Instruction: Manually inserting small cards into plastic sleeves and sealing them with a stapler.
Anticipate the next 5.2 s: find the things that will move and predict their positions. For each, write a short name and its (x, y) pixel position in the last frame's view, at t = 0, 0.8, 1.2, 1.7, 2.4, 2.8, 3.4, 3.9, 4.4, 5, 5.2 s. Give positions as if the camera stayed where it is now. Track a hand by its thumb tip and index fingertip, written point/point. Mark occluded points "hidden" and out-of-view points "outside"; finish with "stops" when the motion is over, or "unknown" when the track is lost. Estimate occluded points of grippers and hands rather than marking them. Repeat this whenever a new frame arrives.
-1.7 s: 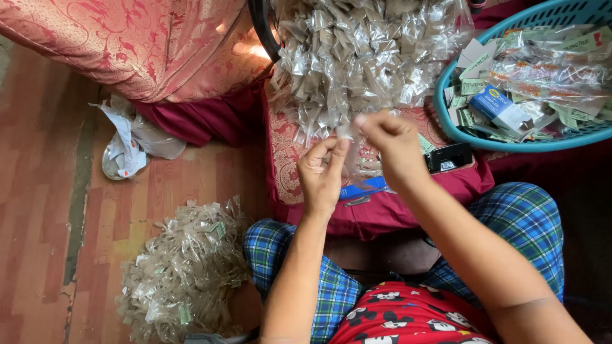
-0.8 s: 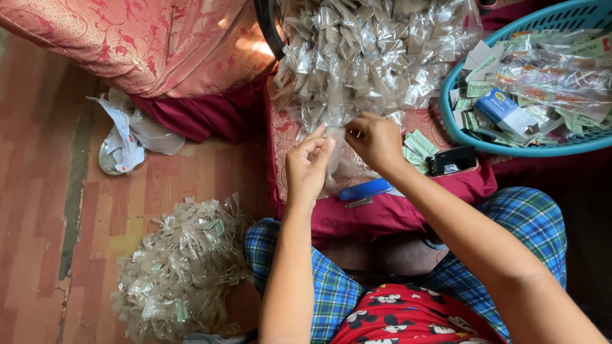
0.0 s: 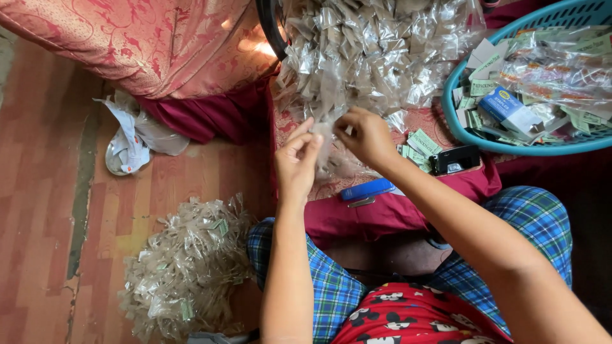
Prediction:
blue stapler: (366, 189) (366, 189) (366, 189) (366, 189) (366, 189) (366, 189) (366, 189) (366, 189) (360, 192) (380, 85) (359, 109)
bunch of clear plastic sachets: (325, 151) (352, 163) (357, 170) (365, 164) (504, 163) (382, 173) (366, 177) (362, 179) (320, 155) (357, 164) (360, 172)
small green and white label card: hidden hidden hidden hidden (406, 173) (348, 137) (353, 131) (357, 136) (300, 124) (344, 139) (348, 144)
left hand: (320, 137)/(323, 141) (345, 143)/(350, 147) (348, 138)/(356, 141) (356, 141)/(364, 148) (403, 166)/(399, 168) (339, 141)/(339, 129) (348, 141)/(346, 121) (353, 146)/(355, 147) (298, 135)/(304, 146) (348, 145)/(345, 153) (349, 145)/(346, 163)
right hand: (336, 131)/(337, 129) (379, 102)/(378, 97) (347, 138)/(349, 132) (358, 137)/(357, 134) (531, 105)/(521, 111) (376, 141)/(389, 112) (354, 140)/(390, 97) (356, 143)/(358, 142) (368, 198)/(359, 178) (358, 75)/(371, 52) (342, 83)/(342, 102)

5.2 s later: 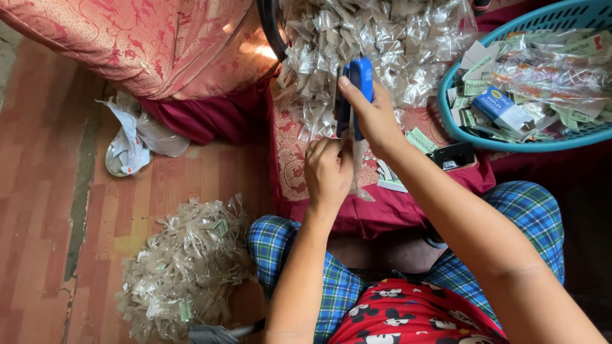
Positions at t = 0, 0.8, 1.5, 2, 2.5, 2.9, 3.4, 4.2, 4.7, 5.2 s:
blue stapler: (356, 96) (360, 161) (391, 152) stops
bunch of clear plastic sachets: (358, 164) (311, 159) (365, 164) stops
small green and white label card: (345, 140) (281, 126) (402, 183) stops
bunch of clear plastic sachets: hidden hidden (320, 118) (319, 113) (321, 115) (354, 137) (347, 123) (343, 133) (351, 143) (331, 135)
left hand: (347, 141)/(344, 158) (281, 138)/(282, 149) (318, 148)/(324, 146) (329, 136)/(334, 121) (326, 134)/(325, 119) (367, 142)/(360, 127) (356, 135)/(362, 139) (346, 143)/(313, 107) (348, 133)/(358, 133) (330, 132)/(338, 135)
right hand: (339, 80)/(340, 99) (353, 176)/(365, 156) (328, 110)/(326, 114) (383, 79)/(392, 78) (390, 82)/(387, 81) (368, 110)/(368, 125) (354, 117)/(360, 87) (345, 122)/(347, 114) (344, 124)/(344, 118) (391, 77)/(405, 74)

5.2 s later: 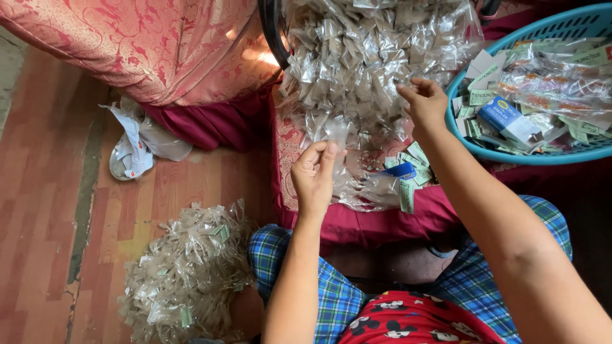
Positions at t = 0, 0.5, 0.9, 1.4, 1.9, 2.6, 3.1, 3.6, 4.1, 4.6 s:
bunch of clear plastic sachets: (335, 148) (336, 149) (336, 151) (339, 147) (377, 169) (390, 184) (362, 166) (366, 161) (351, 161) (355, 158)
left hand: (334, 145)/(342, 147) (333, 144)/(338, 148) (334, 142)/(342, 146) (337, 141)/(345, 146) (377, 167)/(379, 174) (403, 183)/(405, 185) (354, 154)/(362, 153) (362, 148)/(373, 146) (349, 147)/(356, 151) (354, 148)/(359, 151)
right hand: (397, 86)/(411, 82) (382, 66)/(386, 64) (413, 124)/(419, 122) (401, 105)/(413, 97) (387, 131)/(389, 144) (386, 117)/(385, 111) (355, 150)/(361, 131) (370, 136)/(367, 136) (394, 101)/(404, 91) (399, 85)/(404, 87)

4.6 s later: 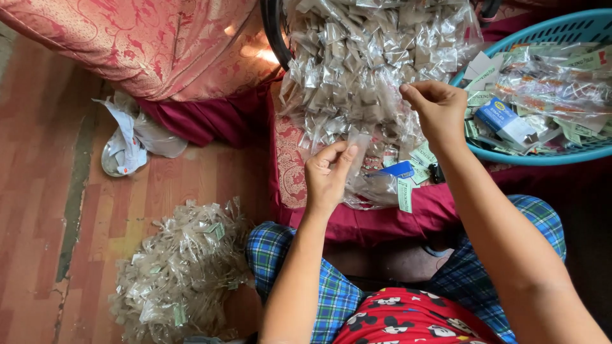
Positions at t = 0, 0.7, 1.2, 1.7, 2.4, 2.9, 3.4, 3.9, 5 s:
bunch of clear plastic sachets: (356, 156) (355, 158) (378, 174) (358, 161) (365, 164) (340, 150) (343, 159) (358, 156) (356, 169)
left hand: (355, 147)/(360, 150) (352, 150)/(353, 141) (384, 163)/(385, 165) (355, 149)/(360, 151) (359, 146)/(366, 147) (337, 144)/(344, 146) (342, 146)/(348, 149) (358, 152)/(361, 157) (354, 146)/(360, 146)
right hand: (400, 85)/(404, 87) (390, 70)/(393, 86) (389, 95)/(383, 71) (375, 118)/(376, 115) (357, 139)/(359, 137) (430, 94)/(438, 86) (401, 114)/(405, 114) (368, 152)/(366, 152) (349, 145)/(354, 128)

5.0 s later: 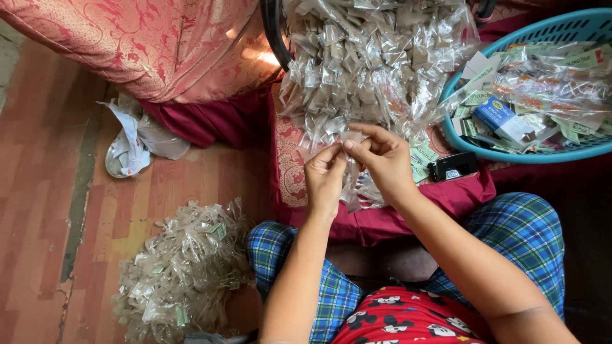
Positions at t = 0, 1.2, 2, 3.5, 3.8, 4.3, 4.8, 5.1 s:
blue stapler: (397, 168) (397, 168) (397, 168) (383, 148) (376, 96) (364, 115) (363, 119) (363, 120)
bunch of clear plastic sachets: (367, 194) (342, 182) (350, 172) (325, 169) (350, 175) (353, 180) (360, 181) (358, 183)
small green and white label card: hidden (408, 191) (345, 127) (323, 131) (345, 143) (345, 151) (351, 153) (346, 149)
bunch of clear plastic sachets: (352, 167) (511, 136) (358, 177) (328, 168) (351, 179) (355, 184) (362, 184) (360, 185)
left hand: (349, 145)/(356, 144) (398, 189)/(396, 196) (333, 143)/(338, 141) (320, 143)/(318, 155) (347, 150)/(342, 154) (348, 151)/(346, 161) (350, 154)/(350, 162) (364, 162)/(352, 151)
right hand: (344, 144)/(349, 127) (562, 86)/(548, 92) (343, 139)/(377, 99) (381, 158)/(384, 144) (361, 87)/(372, 67) (370, 87)/(358, 116) stops

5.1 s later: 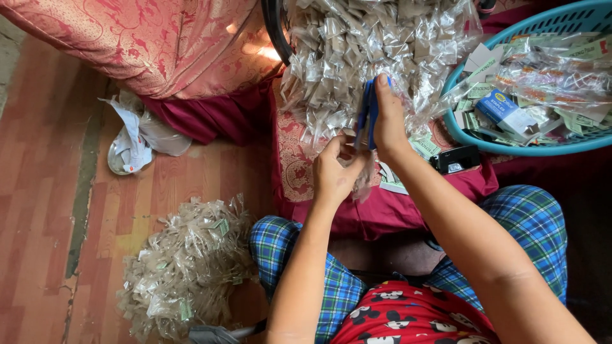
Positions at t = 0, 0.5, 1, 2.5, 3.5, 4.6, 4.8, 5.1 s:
blue stapler: (369, 110) (362, 179) (383, 178) stops
bunch of clear plastic sachets: (363, 175) (322, 154) (330, 164) (372, 168) hidden hidden hidden hidden
small green and white label card: (352, 140) (315, 125) (320, 128) (376, 157) hidden hidden hidden hidden
bunch of clear plastic sachets: (364, 178) (326, 154) (333, 166) (376, 170) hidden hidden hidden hidden
black phone-like device: (456, 160) (456, 160) (455, 166) (422, 170) (471, 158) stops
clear plastic sachet: hidden hidden hidden hidden hidden (420, 118) (399, 107) (372, 138)
left hand: (369, 154)/(357, 143) (307, 133)/(308, 138) (309, 133)/(313, 141) (365, 150)/(368, 153) (379, 113)/(381, 97) (363, 131)/(362, 124) (361, 132)/(349, 119) (363, 135)/(373, 134)
right hand: (376, 73)/(362, 109) (360, 191)/(365, 172) (473, 170)/(470, 168) (423, 175)/(416, 149) (409, 323)/(424, 316) (432, 103)/(431, 93) (405, 120)/(409, 110) (376, 132)/(395, 98)

